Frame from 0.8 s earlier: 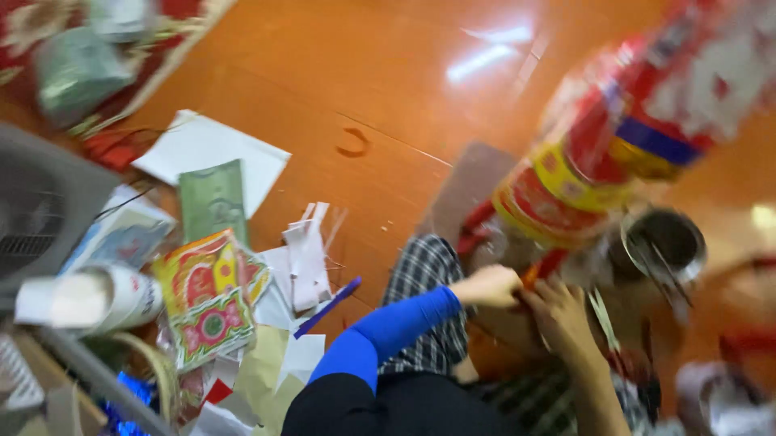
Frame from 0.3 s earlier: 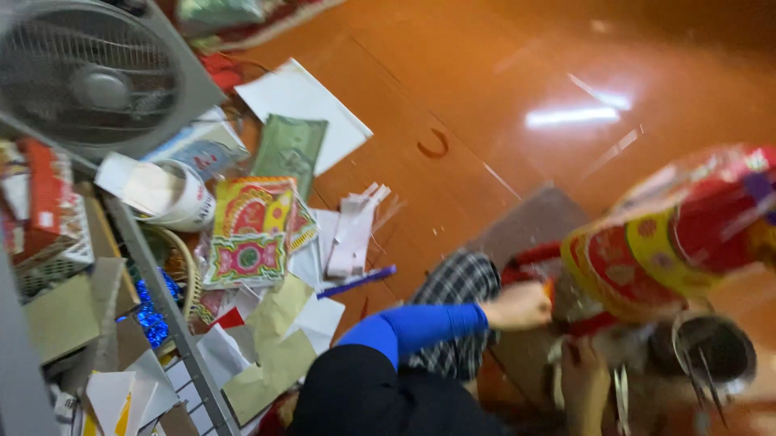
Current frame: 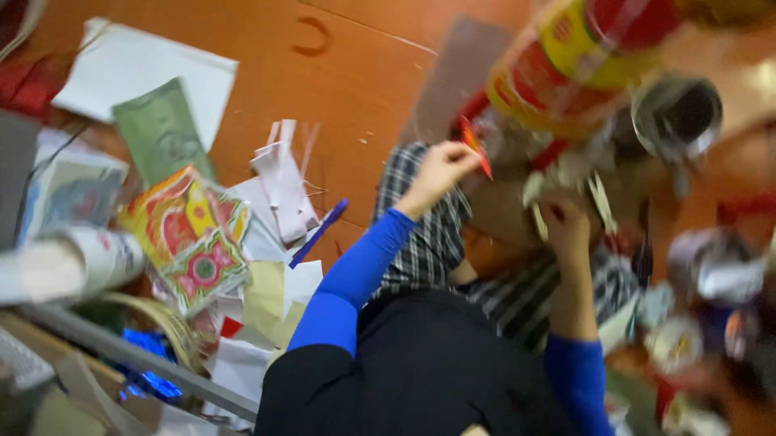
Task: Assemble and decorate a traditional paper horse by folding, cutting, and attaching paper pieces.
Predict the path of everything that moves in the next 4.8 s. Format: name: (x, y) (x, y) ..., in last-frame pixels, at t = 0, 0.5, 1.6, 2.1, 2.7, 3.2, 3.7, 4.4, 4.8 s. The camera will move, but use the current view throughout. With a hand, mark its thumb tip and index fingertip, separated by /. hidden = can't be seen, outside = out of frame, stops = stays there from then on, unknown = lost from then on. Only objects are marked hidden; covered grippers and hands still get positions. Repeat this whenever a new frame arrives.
red and gold paper horse ear: (475, 148) (474, 152) (438, 138) outside outside outside outside outside (651, 5)
red paper horse with white face decoration: (576, 55) (576, 55) (576, 55) (576, 55) (576, 55) (576, 55) (703, 5) (694, 48) (666, 68)
left hand: (478, 162)/(479, 161) (475, 166)/(475, 167) (436, 147)/(437, 147) outside outside outside outside outside (619, 109)/(674, 46)
right hand: (540, 204)/(543, 199) (507, 198)/(507, 188) (546, 184)/(546, 177) outside unknown

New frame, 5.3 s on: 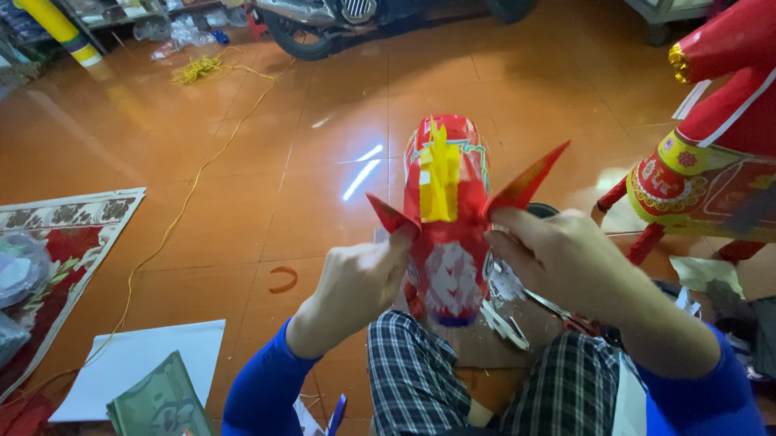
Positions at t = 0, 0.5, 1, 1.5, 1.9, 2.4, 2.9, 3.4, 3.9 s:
red and gold paper horse ear: (390, 214) (419, 75) (427, 70) (419, 73) (413, 78) (413, 84) (414, 83) (408, 75) hidden
red and gold paper horse ear: (526, 183) (530, 65) (511, 66) (512, 73) (498, 79) (477, 87) (480, 80) (480, 77) hidden
red paper horse with white face decoration: (447, 224) (456, 206) (451, 207) (452, 208) (447, 210) (446, 210) (446, 204) (446, 204) (439, 207)
left hand: (404, 252)/(413, 235) (422, 133)/(428, 110) (425, 126)/(421, 117) (421, 120)/(427, 109) (413, 120)/(426, 114) (418, 116)/(423, 108) (426, 126)/(420, 113) (421, 93)/(418, 120) (436, 78)/(420, 90)
right hand: (496, 236)/(493, 227) (501, 134)/(494, 106) (496, 119)/(484, 101) (496, 124)/(480, 113) (504, 127)/(494, 105) (495, 127)/(476, 120) (503, 124)/(480, 101) (502, 126)/(478, 91) (500, 120)/(464, 95)

